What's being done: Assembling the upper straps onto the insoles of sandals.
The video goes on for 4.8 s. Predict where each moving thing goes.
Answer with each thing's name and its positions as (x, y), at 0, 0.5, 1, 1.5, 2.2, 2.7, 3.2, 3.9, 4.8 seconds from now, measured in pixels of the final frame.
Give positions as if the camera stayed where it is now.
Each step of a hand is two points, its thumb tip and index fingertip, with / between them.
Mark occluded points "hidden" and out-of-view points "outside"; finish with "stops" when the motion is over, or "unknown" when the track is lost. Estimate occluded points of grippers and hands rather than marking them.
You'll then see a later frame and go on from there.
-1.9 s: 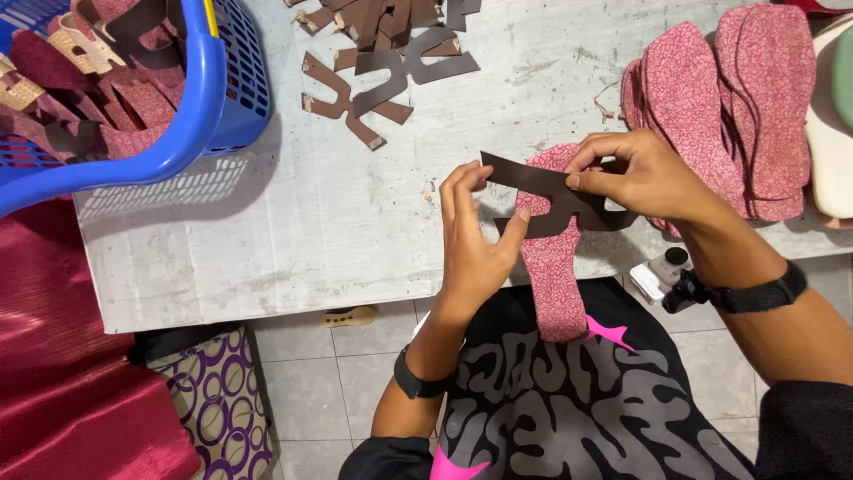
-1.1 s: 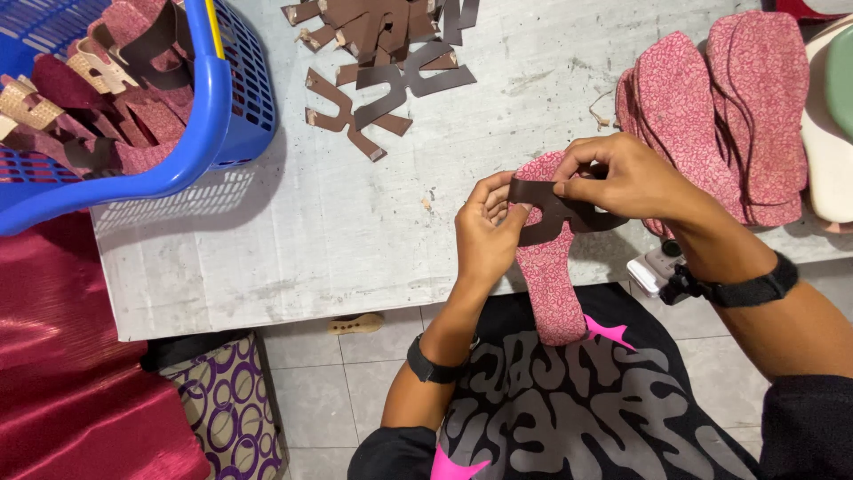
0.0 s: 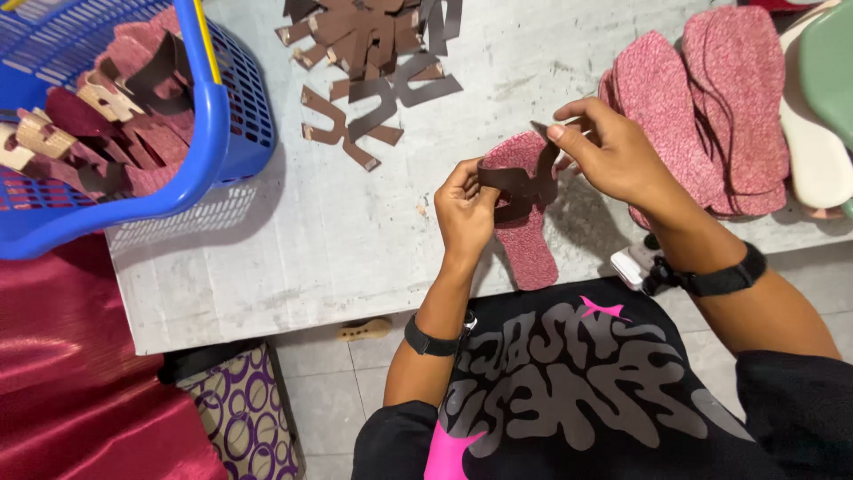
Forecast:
pink patterned insole: (521, 213) (523, 177) (523, 177) (526, 201) (532, 244) (525, 256) (515, 265) (506, 244) (499, 240)
dark brown H-shaped strap: (528, 188) (529, 177) (528, 198) (526, 214) (550, 216) (543, 226) (544, 228) (529, 205) (517, 204)
left hand: (499, 173)/(497, 161) (513, 163)/(507, 150) (510, 165)/(508, 154) (514, 174)/(509, 160) (524, 193)/(531, 181) (523, 204)/(527, 190) (510, 210)/(512, 186) (490, 229)/(481, 194) (487, 216)/(490, 202)
right hand: (552, 132)/(560, 114) (580, 122)/(575, 89) (567, 155)/(549, 139) (560, 181)/(544, 167) (563, 190)/(600, 187) (549, 207)/(565, 205) (554, 213)/(552, 210) (545, 184)/(542, 178) (531, 187)/(530, 182)

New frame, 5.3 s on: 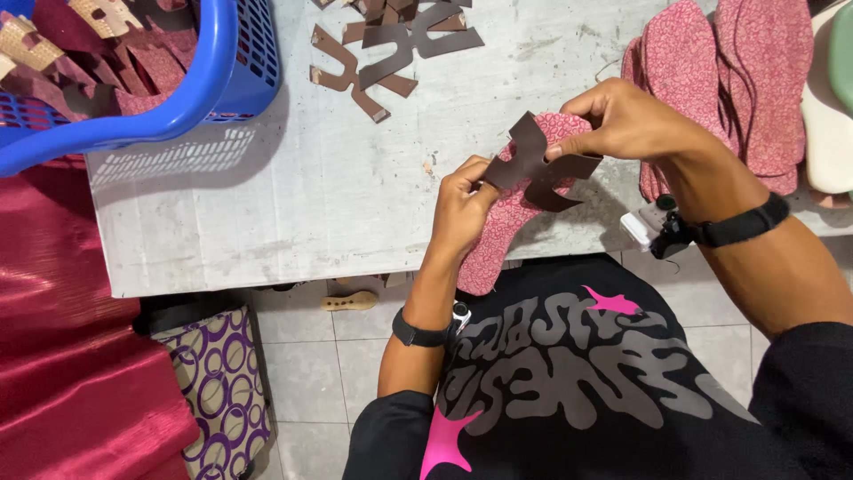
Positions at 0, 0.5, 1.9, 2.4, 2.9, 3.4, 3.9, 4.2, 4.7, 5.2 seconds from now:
pink patterned insole: (512, 204) (512, 201) (507, 195) (514, 166) (521, 160) (539, 160) (554, 180) (548, 192) (521, 190) (505, 180)
dark brown H-shaped strap: (537, 167) (528, 167) (518, 163) (531, 133) (537, 130) (552, 130) (555, 158) (538, 177) (504, 178) (482, 149)
left hand: (505, 183)/(513, 175) (498, 177)/(502, 160) (496, 174)/(496, 175) (502, 151)/(502, 149) (508, 152)/(504, 152) (504, 170)/(522, 148) (508, 93)/(534, 111) (528, 139)/(506, 162) (505, 134)/(499, 151) (472, 115)/(477, 132)
right hand: (555, 156)/(570, 153) (560, 145)/(556, 135) (539, 144)/(535, 141) (557, 109)/(547, 104) (558, 110)/(593, 110) (581, 100)/(595, 104) (574, 124)/(590, 123) (546, 156)/(551, 148) (525, 123)/(528, 122) (524, 170)/(522, 120)

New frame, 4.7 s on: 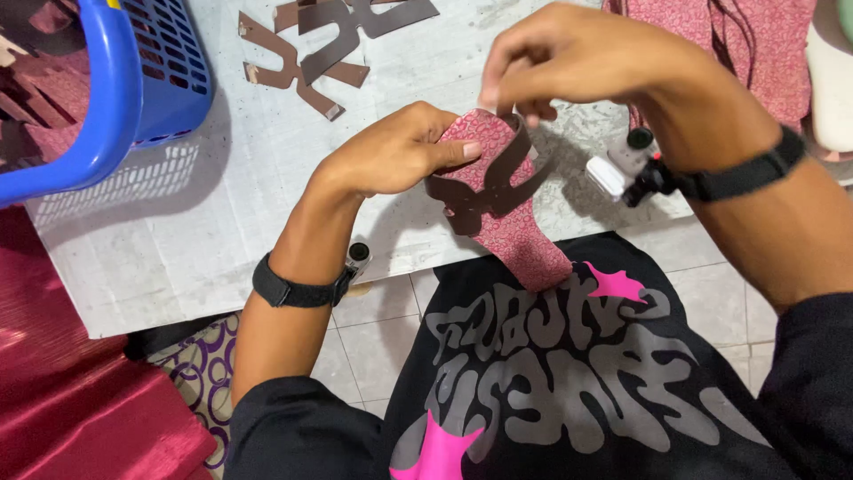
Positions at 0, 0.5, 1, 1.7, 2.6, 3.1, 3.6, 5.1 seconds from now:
pink patterned insole: (505, 207) (487, 191) (493, 209) (515, 216) (512, 202) (461, 183) (416, 177) (545, 185)
dark brown H-shaped strap: (485, 195) (457, 162) (463, 175) (470, 180) (464, 177) (418, 166) (385, 165) (497, 176)
left hand: (480, 148)/(476, 163) (441, 124)/(449, 139) (444, 145)/(458, 152) (450, 154)/(457, 167) (437, 152)/(455, 150) (383, 150)/(405, 142) (348, 154)/(364, 134) (470, 161)/(482, 145)
right hand: (500, 132)/(504, 128) (507, 183)/(498, 126) (515, 174)/(512, 145) (528, 177)/(515, 151) (509, 171)/(494, 156) (457, 160)/(445, 153) (409, 146)/(408, 151) (529, 150)/(545, 161)

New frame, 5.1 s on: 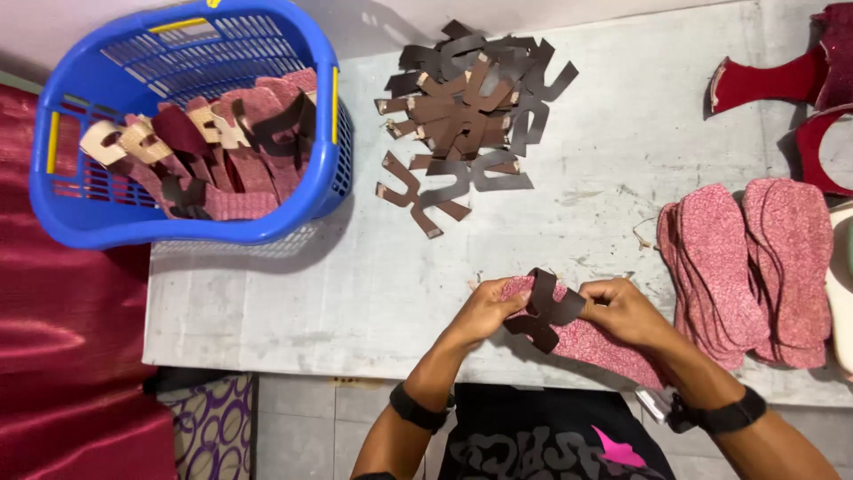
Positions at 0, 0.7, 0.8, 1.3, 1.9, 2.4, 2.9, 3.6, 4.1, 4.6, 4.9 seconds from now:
pink patterned insole: (582, 333) (541, 321) (519, 313) (450, 301) (375, 236) (374, 251) (368, 250) (389, 254) (344, 281) (367, 273) (376, 266)
dark brown H-shaped strap: (544, 313) (505, 304) (481, 297) (405, 281) (321, 208) (318, 218) (312, 222) (340, 225) (304, 257) (335, 242) (340, 232)
left hand: (528, 296)/(539, 286) (484, 291)/(495, 282) (461, 284)/(473, 274) (381, 266)/(393, 251) (293, 194)/(313, 181) (295, 197)/(316, 189) (293, 200)/(316, 194) (318, 205)/(338, 188) (315, 236)/(336, 226) (286, 225)/(328, 228) (330, 270)/(334, 235)
right hand: (573, 301)/(584, 314) (529, 298)/(535, 303) (502, 292)/(512, 297) (426, 276)/(424, 282) (353, 207)/(354, 207) (352, 225)/(354, 231) (345, 222)/(347, 230) (371, 232)/(373, 229) (306, 216)/(303, 197) (349, 215)/(339, 205) (344, 204)/(333, 204)

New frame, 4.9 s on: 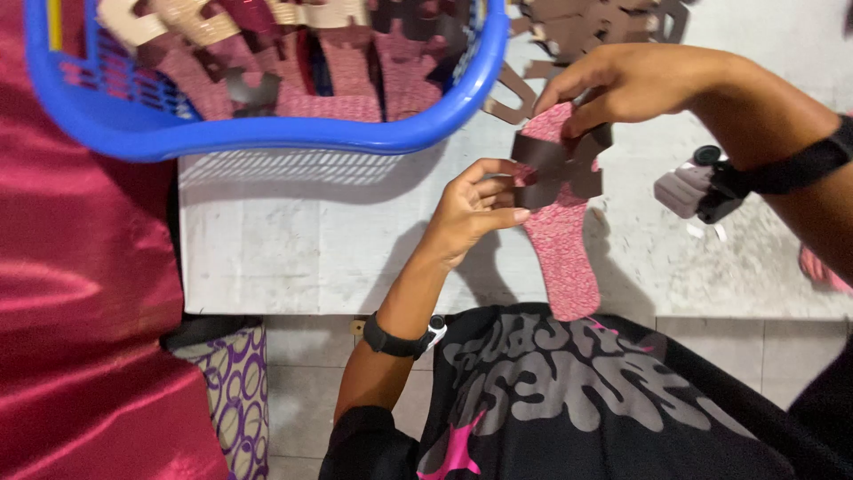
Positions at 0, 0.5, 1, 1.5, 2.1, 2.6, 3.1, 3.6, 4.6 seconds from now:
pink patterned insole: (558, 213) (409, 82) outside (321, 66) (326, 79) (311, 93) stops
dark brown H-shaped strap: (560, 168) (402, 12) outside (275, 64) (277, 70) (253, 89) stops
left hand: (524, 216)/(520, 169) (371, 93)/(342, 25) (221, 36)/outside (202, 96)/(198, 76) (207, 140)/(214, 120) (284, 143)/(296, 126) (546, 200)/(554, 192) (676, 226)/(674, 226) (736, 250)/(736, 250)
right hand: (568, 130)/(535, 128) outside outside (251, 29)/(250, 38) (249, 54)/(237, 68) outside (809, 165)/(794, 136) outside (826, 277)/outside

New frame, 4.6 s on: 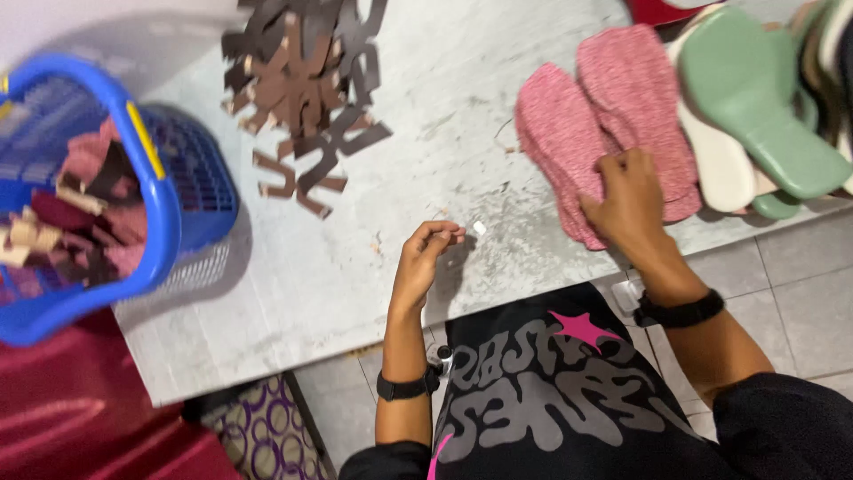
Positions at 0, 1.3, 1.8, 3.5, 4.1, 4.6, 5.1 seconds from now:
pink patterned insole: (570, 147) (260, 240) (258, 239) (282, 236) (282, 238) (292, 242) (280, 242)
left hand: (445, 232)/(457, 226) (273, 233)/(292, 232) (258, 232)/(276, 236) (284, 235)/(298, 235) (286, 235)/(301, 234) (294, 239)/(307, 240) (282, 243)/(296, 238)
right hand: (580, 199)/(597, 170) (317, 277)/(314, 253) (302, 61)/(301, 54) (222, 10)/(225, 7) (352, 171)/(341, 162) (326, 101)/(321, 102) (288, 78)/(281, 80)

